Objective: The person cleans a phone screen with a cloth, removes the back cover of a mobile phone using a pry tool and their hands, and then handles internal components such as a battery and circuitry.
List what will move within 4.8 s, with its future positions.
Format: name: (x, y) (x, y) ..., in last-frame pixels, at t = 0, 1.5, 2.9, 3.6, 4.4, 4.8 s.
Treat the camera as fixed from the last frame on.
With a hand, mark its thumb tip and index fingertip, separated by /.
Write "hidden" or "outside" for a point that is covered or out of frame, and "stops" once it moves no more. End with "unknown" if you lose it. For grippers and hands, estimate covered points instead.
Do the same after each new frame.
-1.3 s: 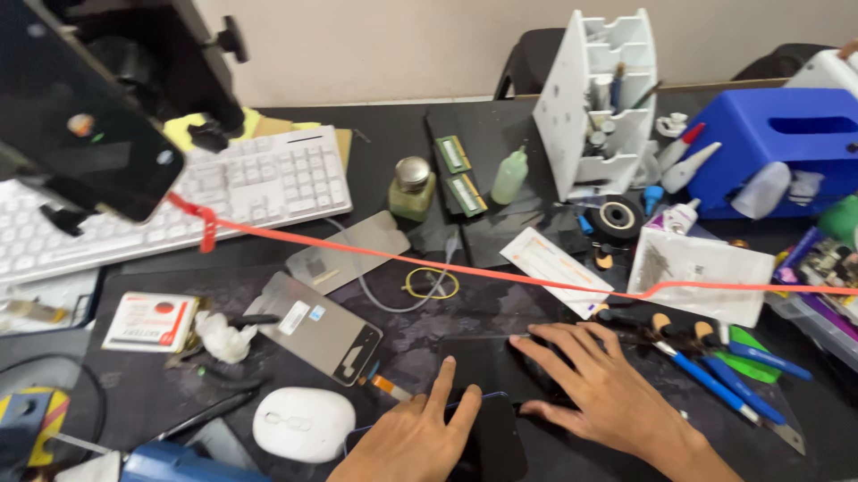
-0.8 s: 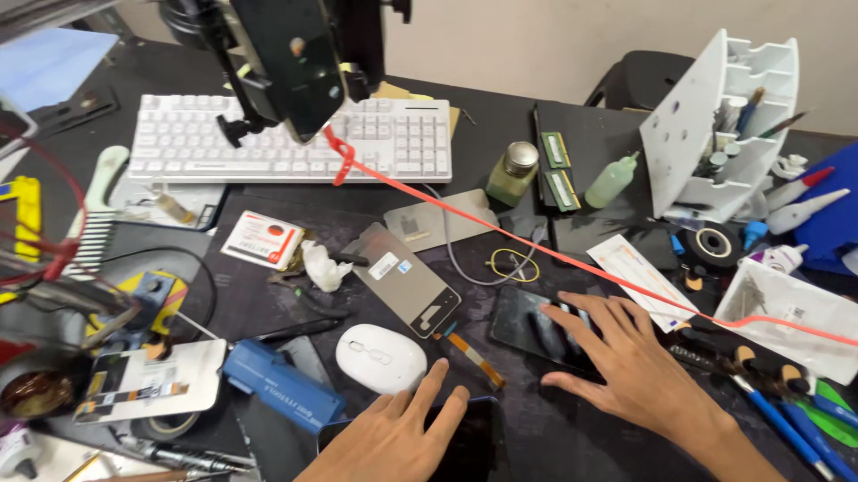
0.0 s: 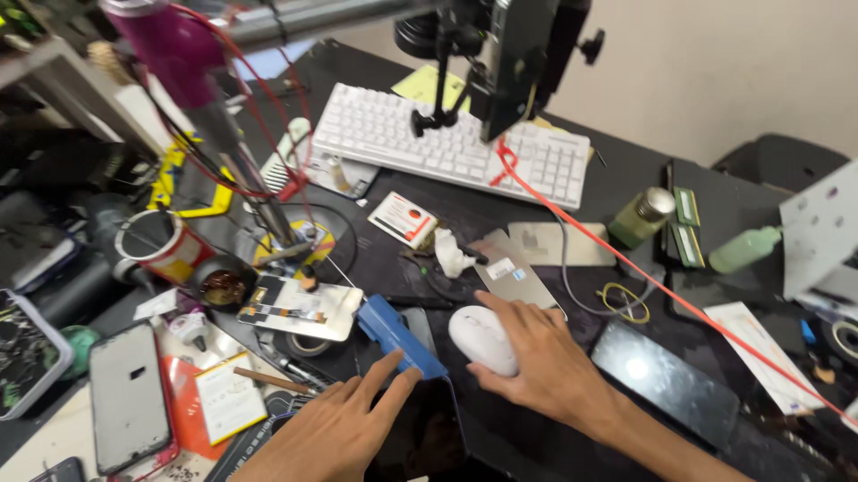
blue-edged smartphone with black screen: (395, 431) outside outside outside outside outside
white computer mouse: (484, 340) (485, 312) stops
long blue plastic case: (399, 339) (400, 307) (418, 281) stops
left hand: (361, 461)/(401, 371) outside/(227, 430) outside/(219, 477) outside outside/(165, 480) outside/(203, 480)
right hand: (475, 373)/(483, 295) (372, 341)/(374, 280) (236, 401)/(251, 387) (213, 400)/(227, 380) (234, 377)/(244, 358) (250, 426)/(253, 412)

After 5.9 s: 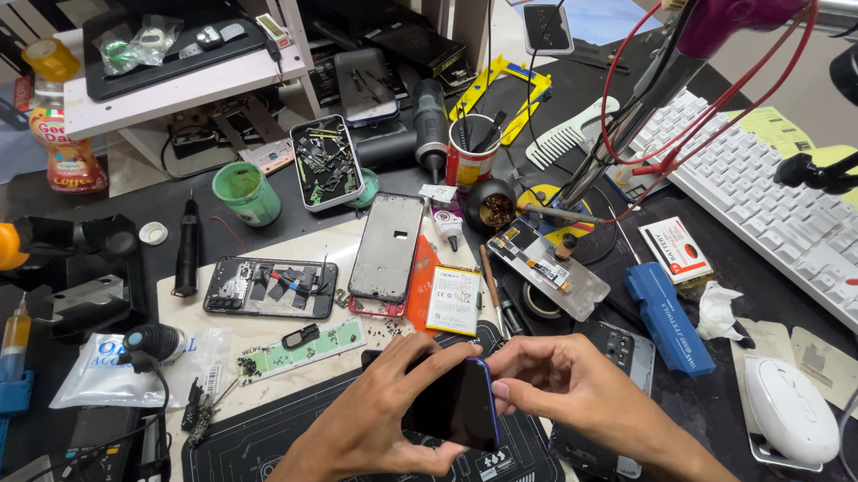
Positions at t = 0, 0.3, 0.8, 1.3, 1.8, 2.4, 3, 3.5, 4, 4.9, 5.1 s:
blue-edged smartphone with black screen: (436, 399) (434, 396) (429, 391) (427, 383) (428, 385) (428, 387) (428, 383) (409, 355) (405, 348) (407, 359) (406, 364)
left hand: (455, 453)/(469, 350) (454, 449)/(471, 344) (448, 442)/(469, 338) (448, 435)/(470, 333) (450, 437)/(473, 333) (450, 439)/(471, 339) (449, 432)/(465, 327) (442, 398)/(432, 296) (438, 388)/(429, 288) (440, 401)/(431, 298) (438, 406)/(430, 304)
right hand: (502, 390)/(484, 385) (500, 387)/(483, 382) (501, 383)/(486, 379) (498, 374)/(487, 373) (496, 371)/(486, 375) (498, 376)/(487, 379) (494, 354)/(481, 367) (475, 206)/(483, 152) (468, 193)/(473, 156) (556, 237)/(572, 243) (550, 239)/(566, 248)

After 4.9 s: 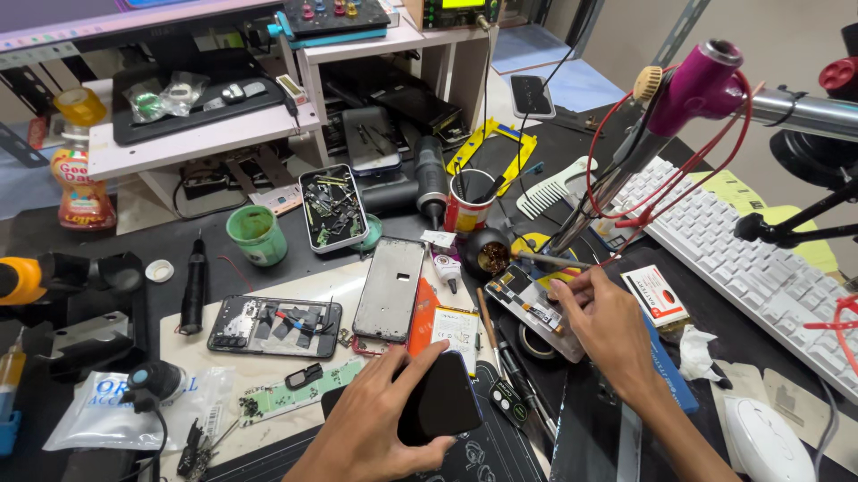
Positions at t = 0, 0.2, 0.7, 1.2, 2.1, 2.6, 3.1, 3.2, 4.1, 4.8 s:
blue-edged smartphone with black screen: (413, 402) (412, 407) (416, 405) (422, 352) (476, 397) (479, 394) (474, 386) stops
grey and orange test probe: (554, 261) (554, 261) (557, 262) (561, 377) (671, 352) (675, 364) (663, 360) (660, 362) (641, 344) (657, 342)
left hand: (446, 446)/(438, 340) (444, 451)/(437, 346) (445, 453)/(440, 346) (452, 396)/(443, 290) (512, 460)/(511, 339) (518, 455)/(512, 335) (514, 446)/(505, 330) (513, 443)/(505, 330) (500, 442)/(508, 332) (510, 435)/(505, 330)
right hand: (556, 284)/(570, 289) (550, 284)/(564, 294) (591, 262)/(585, 261) (571, 353)/(565, 361) (608, 371)/(602, 356) (595, 385)/(592, 371) (584, 380)/(578, 366) (583, 379)/(577, 365) (579, 367)/(571, 356) (593, 360)/(592, 351)

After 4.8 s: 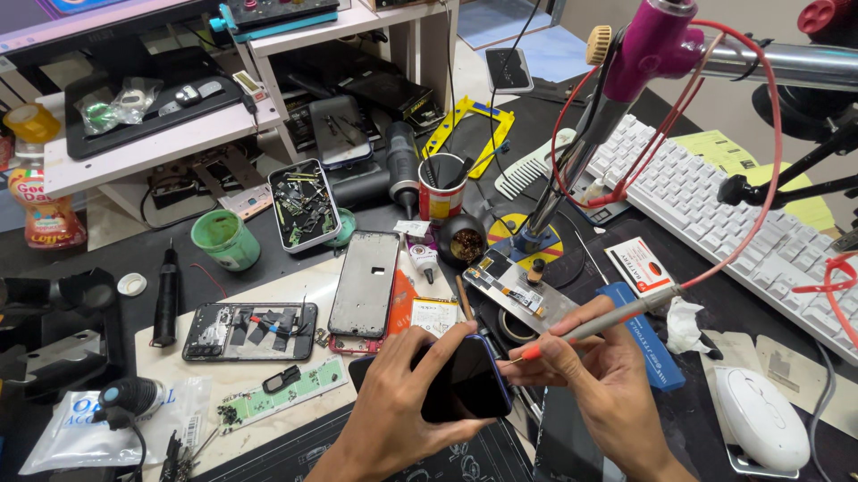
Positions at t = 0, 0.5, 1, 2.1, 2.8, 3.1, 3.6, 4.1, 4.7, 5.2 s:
blue-edged smartphone with black screen: (440, 382) (440, 383) (439, 384) (442, 386) (437, 385) (435, 387) (438, 382) (366, 401) outside outside
grey and orange test probe: (598, 324) (599, 331) (584, 335) (589, 325) (584, 332) (573, 332) (585, 298) (481, 312) stops
left hand: (481, 424)/(467, 320) (481, 428)/(470, 321) (481, 423)/(463, 327) (502, 437)/(465, 327) (495, 428)/(461, 327) (492, 425)/(456, 331) (492, 421)/(462, 330) (428, 427)/(385, 332) outside/(155, 469) outside
right hand: (557, 342)/(557, 332) (551, 347)/(552, 335) (535, 347)/(542, 339) (546, 341)/(546, 336) (533, 347)/(539, 337) (521, 345)/(528, 342) (561, 304)/(554, 302) (499, 366)/(482, 339) (357, 465)/(349, 449) outside

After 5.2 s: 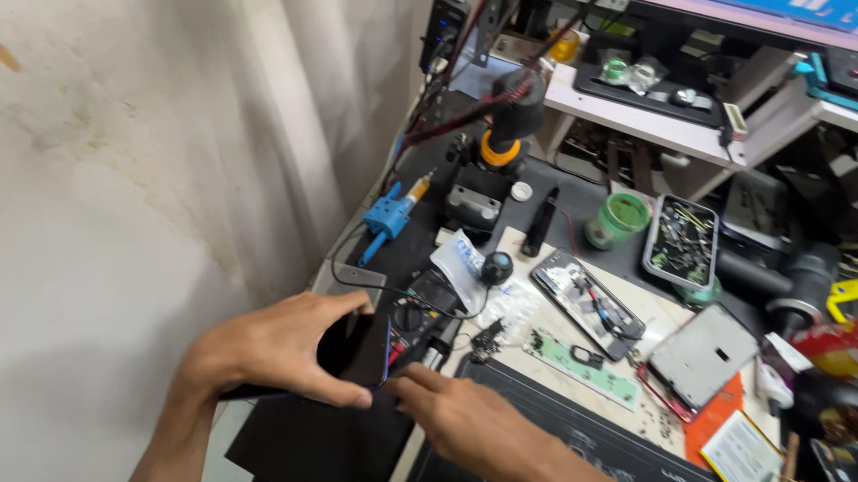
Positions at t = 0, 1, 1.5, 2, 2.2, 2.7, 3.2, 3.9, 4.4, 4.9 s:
blue-edged smartphone with black screen: (315, 355) (307, 408) (368, 398) (361, 368) (345, 379) (484, 385) (523, 360) (477, 275) (431, 270) (476, 447)
red multimeter probe with lead: hidden (374, 358) (401, 367) (427, 376) (451, 341) (541, 393) (563, 371) (410, 397) outside outside
left hand: (362, 403)/(372, 317) (320, 479)/(370, 354) (427, 426)/(446, 396) (392, 385)/(444, 357) (352, 419)/(416, 382) (550, 324)/(592, 334) (585, 265)/(602, 309) (523, 189)/(550, 240) (460, 200)/(482, 218) outside/(507, 452)
right hand: (412, 415)/(396, 389) (389, 363)/(399, 352) (380, 432)/(367, 399) (451, 369)/(430, 378) (524, 310)/(490, 311) (557, 393)/(460, 373) (564, 364)/(471, 349) (582, 421)/(554, 423) outside outside

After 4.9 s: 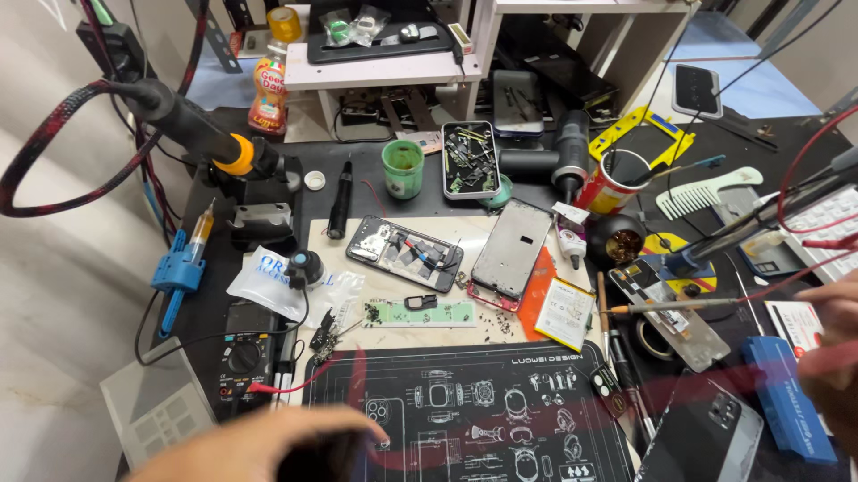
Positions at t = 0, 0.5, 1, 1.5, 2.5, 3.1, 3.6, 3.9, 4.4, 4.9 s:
blue-edged smartphone with black screen: (322, 459) (464, 395) (505, 379) (508, 389) (502, 382) (499, 366) (527, 385) (572, 402) (553, 427) (554, 384)
red multimeter probe with lead: (764, 368) (748, 334) (682, 379) (659, 405) (639, 400) (704, 370) (601, 341) (482, 362) (258, 402) outside
left hand: outside/(360, 442) (499, 448)/(499, 338) (537, 424)/(539, 306) (540, 436)/(542, 319) (553, 433)/(535, 313) (539, 413)/(534, 297) (562, 435)/(537, 322) (555, 429)/(569, 324) (420, 304)/(446, 281) (88, 362)/(109, 341)
right hand: (788, 300)/(778, 285) (763, 323)/(731, 306) (648, 380)/(627, 360) (625, 399)/(613, 384) (605, 396)/(599, 385) (691, 358)/(658, 367) (615, 377)/(593, 366) (576, 418)/(558, 385) (592, 426)/(555, 365) (596, 370)/(589, 340)

